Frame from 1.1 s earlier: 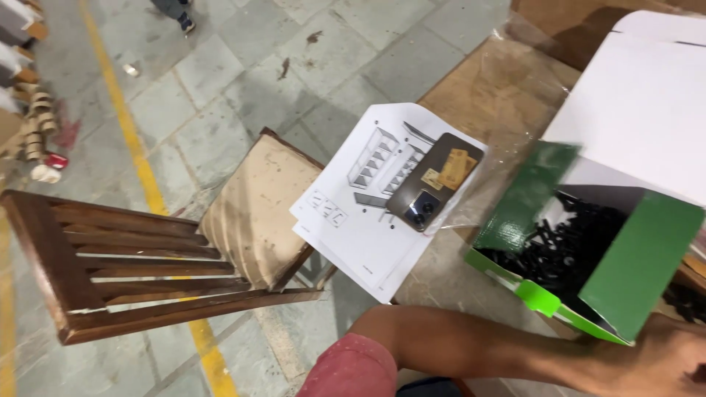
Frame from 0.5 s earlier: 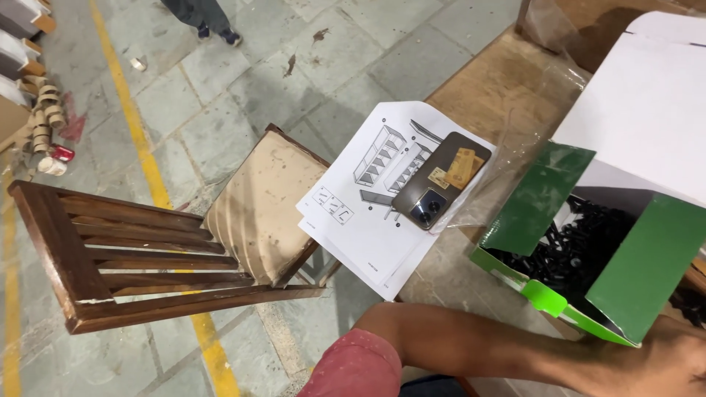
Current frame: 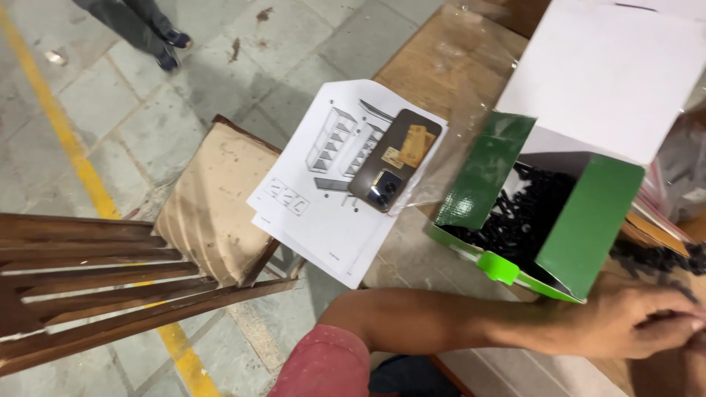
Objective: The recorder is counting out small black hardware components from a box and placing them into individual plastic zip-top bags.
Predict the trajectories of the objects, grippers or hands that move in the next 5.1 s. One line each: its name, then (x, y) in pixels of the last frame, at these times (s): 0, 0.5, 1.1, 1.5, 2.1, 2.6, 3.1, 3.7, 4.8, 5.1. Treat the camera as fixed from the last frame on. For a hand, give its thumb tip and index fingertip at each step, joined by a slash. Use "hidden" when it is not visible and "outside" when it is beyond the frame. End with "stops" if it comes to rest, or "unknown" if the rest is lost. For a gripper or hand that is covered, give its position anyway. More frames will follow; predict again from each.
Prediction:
small clear zip-top bag of black hardware: hidden (678, 308) (679, 326) (671, 341) (664, 342) (655, 354) (654, 354) (650, 350) outside (705, 333)
left hand: (695, 334)/(691, 324) (677, 316)/(664, 310) (676, 328)/(653, 320) (653, 350)/outside (646, 343)/(696, 313) (646, 355)/(697, 316) (648, 358)/(694, 312) (651, 357)/outside (682, 372)/outside (691, 363)/outside
right hand: (663, 315)/(667, 307) (689, 331)/(693, 319) (686, 329)/(693, 313) (667, 344)/(669, 336) (674, 337)/(683, 331) (670, 344)/(682, 333) (672, 341)/(678, 336) (669, 342)/(680, 333) outside outside

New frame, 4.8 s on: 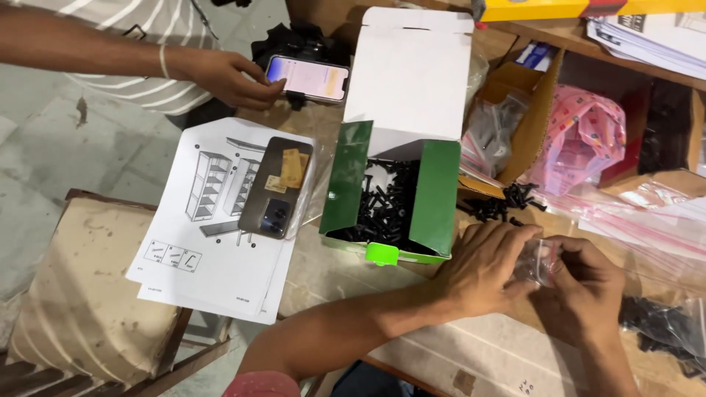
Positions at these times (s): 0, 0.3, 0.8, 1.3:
small clear zip-top bag of black hardware: (537, 262) (530, 250) hidden hidden
left hand: (525, 286)/(533, 224) (530, 276)/(532, 222) (533, 280)/(527, 220) (543, 287)/(540, 229)
right hand: (549, 254)/(546, 243) (554, 259)/(554, 237) (582, 139)/(578, 118) (555, 92)/(556, 88)

